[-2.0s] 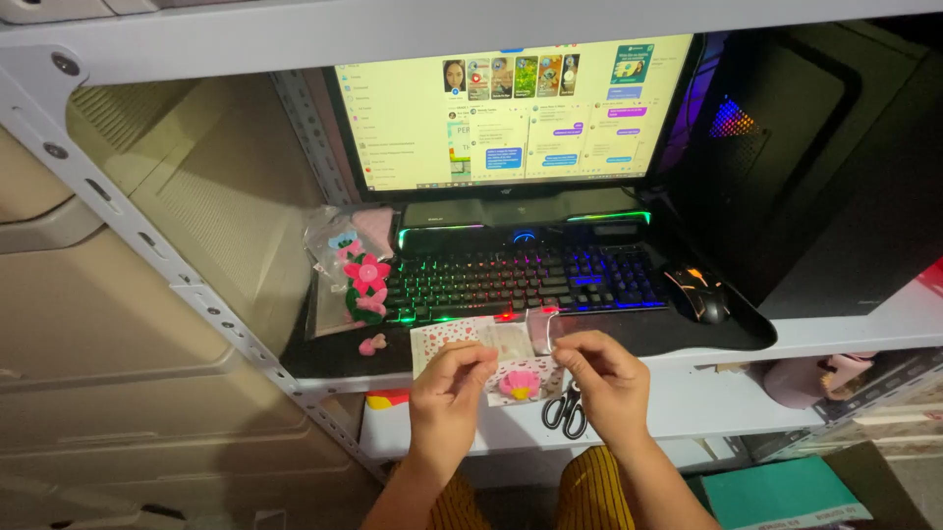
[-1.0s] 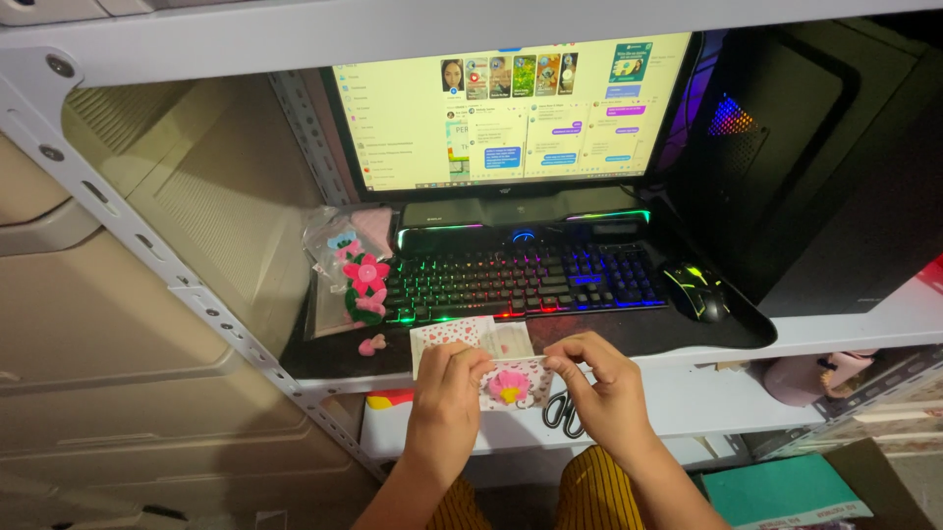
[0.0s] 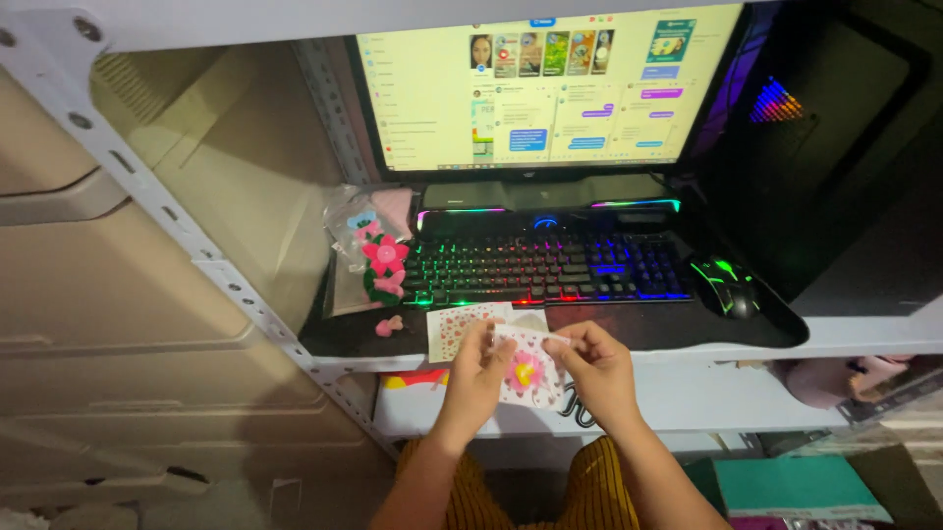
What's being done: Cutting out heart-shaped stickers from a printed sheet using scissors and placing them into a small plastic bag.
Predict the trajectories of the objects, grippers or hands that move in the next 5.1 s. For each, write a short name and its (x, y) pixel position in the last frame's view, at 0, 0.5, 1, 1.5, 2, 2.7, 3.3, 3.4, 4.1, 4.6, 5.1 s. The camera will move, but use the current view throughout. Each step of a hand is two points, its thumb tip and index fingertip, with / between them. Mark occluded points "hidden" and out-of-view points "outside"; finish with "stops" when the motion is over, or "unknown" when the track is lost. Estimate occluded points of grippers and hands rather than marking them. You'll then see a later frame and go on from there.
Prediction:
clear packet with pink flower on heart card: (528, 370) (526, 335) (605, 436) hidden hidden hidden hidden hidden hidden hidden hidden
small pink flower clip: (389, 325) (389, 325) (389, 325) (382, 318) (372, 304) hidden hidden hidden hidden hidden hidden
pink fuzzy flowers with green leaves: (386, 269) (386, 269) (386, 269) (386, 269) (386, 269) (390, 264) (382, 264) (378, 264) (362, 288) (378, 285) (371, 300)
left hand: (510, 342)/(502, 322) (520, 356)/(515, 320) (395, 337)/(373, 311) (388, 330)/(382, 310) (375, 310)/(375, 287) (387, 280)/(374, 280) (357, 266)/(353, 266) (355, 254)/(350, 257) (361, 268)/(359, 281) (385, 273)/(359, 273) (348, 281)/(349, 286)
right hand: (548, 344)/(554, 345) (555, 345)/(552, 345) (618, 422)/(616, 426) unknown

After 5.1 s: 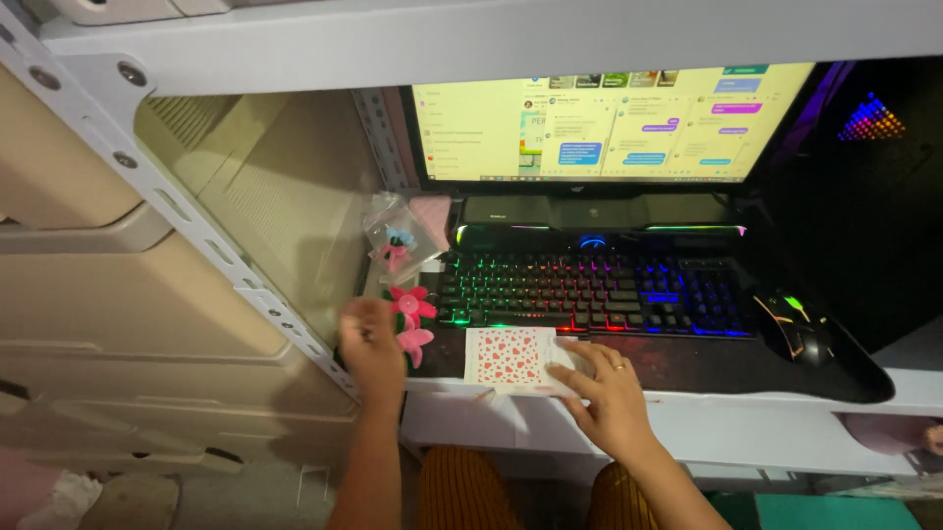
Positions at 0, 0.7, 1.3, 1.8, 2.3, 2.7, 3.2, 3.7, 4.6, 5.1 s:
sheet with small red hearts: (510, 358) (507, 354) (553, 324) (523, 340) (538, 329) (534, 342) (535, 338) (518, 323) (521, 324) (510, 314)
stack of white printed sheets: (560, 364) (557, 359) (583, 343) (568, 345) (580, 334) (585, 345) (585, 345) (586, 354) stops
black and white scissors: (614, 423) (614, 423) (614, 423) (614, 423) (614, 423) (614, 423) (614, 423) (614, 423) (646, 422) (646, 434)
left hand: (385, 305)/(386, 307) (462, 377)/(494, 353) (472, 418)/(453, 415) (456, 436)/(441, 423) (461, 353)/(468, 334) (483, 339)/(473, 300) (502, 341)/(488, 302) (486, 331)/(484, 312) (504, 343)/(490, 310) (498, 340)/(480, 305)
right hand: (560, 389)/(550, 368) (605, 363)/(592, 340) (597, 339)/(598, 323) (568, 345)/(572, 334) (577, 338)/(588, 332) (575, 341)/(584, 329) (597, 348)/(600, 328) (639, 354)/(646, 343) (630, 437)/(650, 450) (636, 460)/(648, 472)

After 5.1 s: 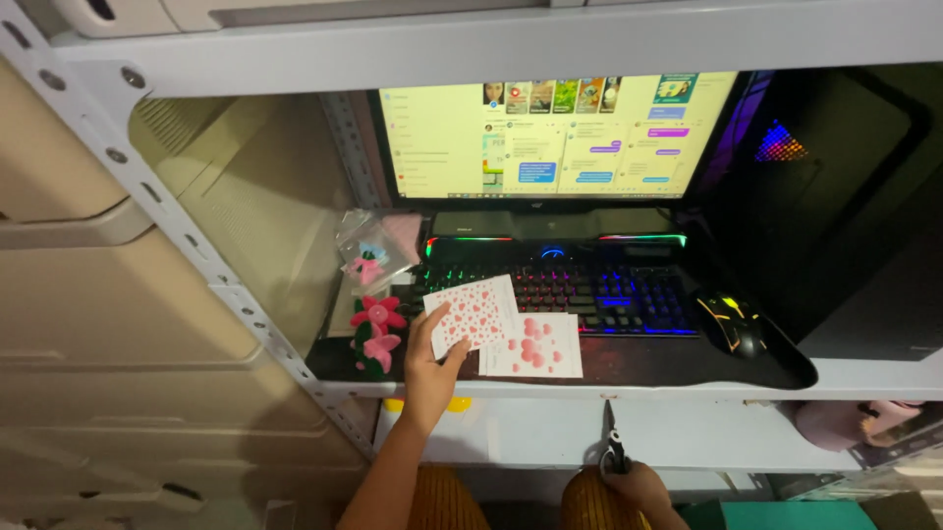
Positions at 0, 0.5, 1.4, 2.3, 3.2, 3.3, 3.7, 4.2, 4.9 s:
sheet with small red hearts: (473, 314) (476, 324) (497, 348) (501, 352) (513, 378) (512, 378) (511, 382) (525, 432) (520, 385)
black and white scissors: (613, 443) (581, 471) (562, 420) (563, 418) (578, 433) (578, 433) (577, 433) (639, 349) (640, 347)
left hand: (464, 342)/(446, 308) (468, 364)/(441, 320) (487, 395)/(455, 345) (491, 401)/(457, 352) (506, 424)/(474, 373) (506, 424)/(474, 372) (504, 426)/(473, 374) (500, 442)/(495, 366) (512, 417)/(445, 327)
right hand: (604, 468)/(616, 480) (590, 510)/(586, 466) (573, 492)/(539, 457) (576, 487)/(553, 478) (574, 467)/(544, 456) (577, 470)/(550, 467) (577, 467)/(565, 475) (582, 407)/(584, 389) (563, 386)/(579, 375)

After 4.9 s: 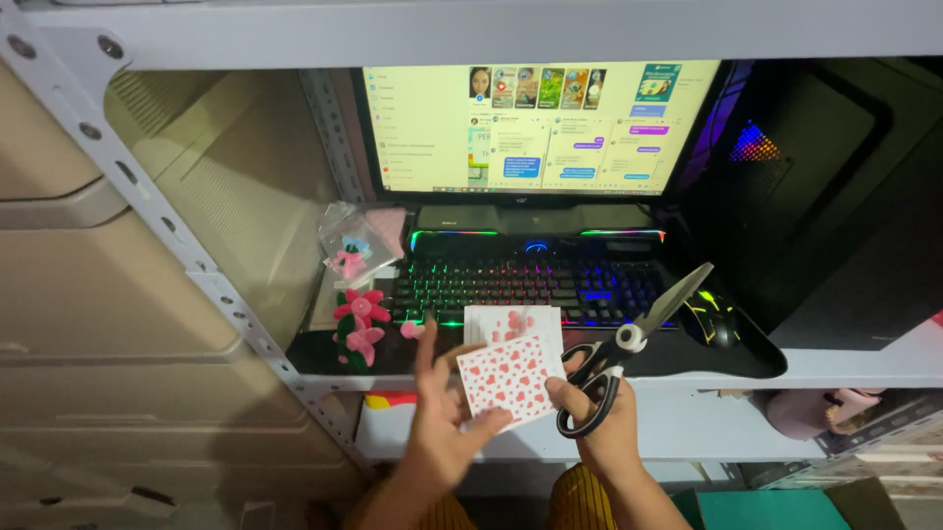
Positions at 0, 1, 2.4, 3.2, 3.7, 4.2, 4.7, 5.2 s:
sheet with small red hearts: (508, 381) (480, 354) (484, 355) (494, 378) (488, 368) (517, 395) (486, 369) (478, 357)
black and white scissors: (626, 343) (532, 433) (535, 427) (546, 430) (560, 400) (629, 361) (573, 401) (539, 434)
left hand: (501, 414)/(433, 323) (481, 387)/(467, 344) (489, 390)/(470, 346) (503, 410)/(486, 366) (485, 399)/(480, 354) (494, 423)/(476, 324) (498, 388)/(502, 401) (492, 380)/(493, 367)
right hand: (551, 382)/(567, 371) (540, 499)/(513, 484) (540, 492)/(518, 483) (542, 469)/(526, 480) (550, 445)/(534, 446) (552, 404)/(571, 393) (550, 459)/(535, 433) (544, 504)/(520, 481)

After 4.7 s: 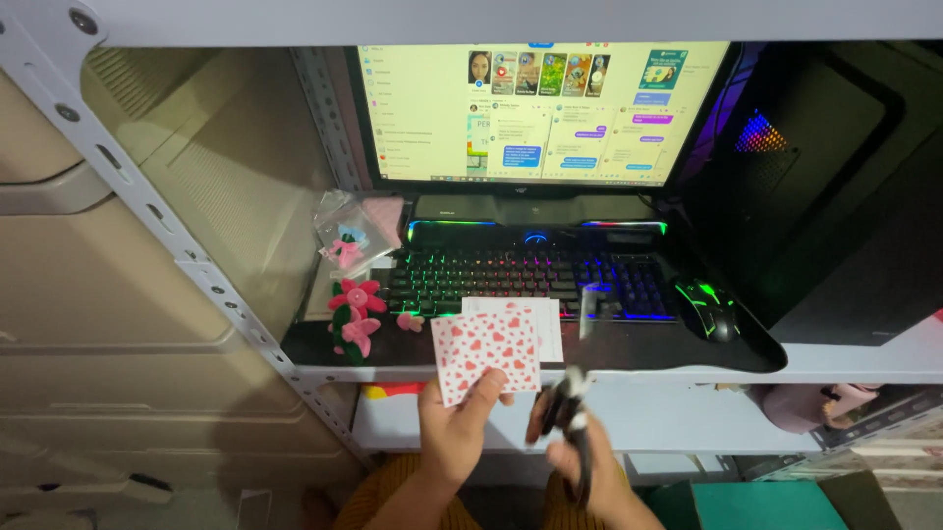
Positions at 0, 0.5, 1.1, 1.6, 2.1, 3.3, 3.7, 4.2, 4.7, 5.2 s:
sheet with small red hearts: (486, 356) (478, 344) (479, 345) (483, 344) (496, 361) (505, 428) (508, 416) (496, 353) (485, 346) (485, 347)
black and white scissors: (573, 389) (539, 422) (538, 419) (535, 418) (547, 410) (636, 352) (613, 359) (611, 371) (542, 430) (542, 425)
left hand: (498, 376)/(502, 388) (493, 367)/(493, 354) (494, 368)/(492, 353) (497, 368)/(497, 359) (509, 383)/(508, 370) (495, 408)/(476, 421) (505, 399)/(485, 409) (505, 390)/(446, 322) (504, 382)/(479, 345) (504, 385)/(482, 347)
right hand: (550, 446)/(535, 420) (544, 491)/(519, 468) (540, 475)/(516, 468) (535, 470)/(522, 479) (547, 459)/(526, 468) (591, 397)/(574, 389) (548, 417)/(558, 404) (580, 424)/(554, 411) (552, 493)/(521, 475) (550, 484)/(525, 485)

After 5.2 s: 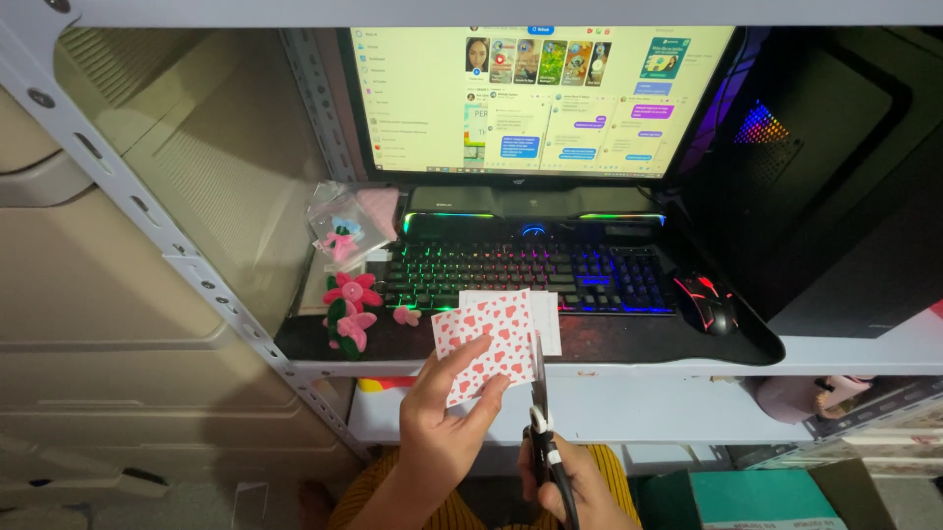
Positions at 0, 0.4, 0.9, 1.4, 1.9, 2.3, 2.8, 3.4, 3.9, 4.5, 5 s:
sheet with small red hearts: (483, 344) (484, 345) (485, 345) (480, 344) (481, 343) (485, 349) (486, 349) (487, 351) (498, 365) (501, 371) (504, 376)
black and white scissors: (541, 423) (543, 422) (542, 422) (538, 423) (540, 423) (540, 421) (541, 421) (542, 422) (549, 418) (549, 419) (580, 392)
left hand: (503, 383)/(480, 345) (503, 383)/(479, 346) (505, 384)/(484, 346) (504, 382)/(479, 343) (505, 382)/(480, 342) (508, 386)/(485, 347) (508, 387)/(486, 347) (509, 390)/(486, 348) (517, 401)/(498, 357) (517, 405)/(499, 362) (499, 402)/(505, 367)
right hand: (550, 483)/(524, 483) (552, 486)/(524, 480) (550, 482)/(523, 476) (551, 484)/(517, 467) (548, 484)/(516, 468) (549, 484)/(518, 467) (552, 485)/(522, 474) (549, 473)/(525, 481) (552, 464)/(526, 464) (545, 458)/(525, 468) (563, 432)/(544, 440)

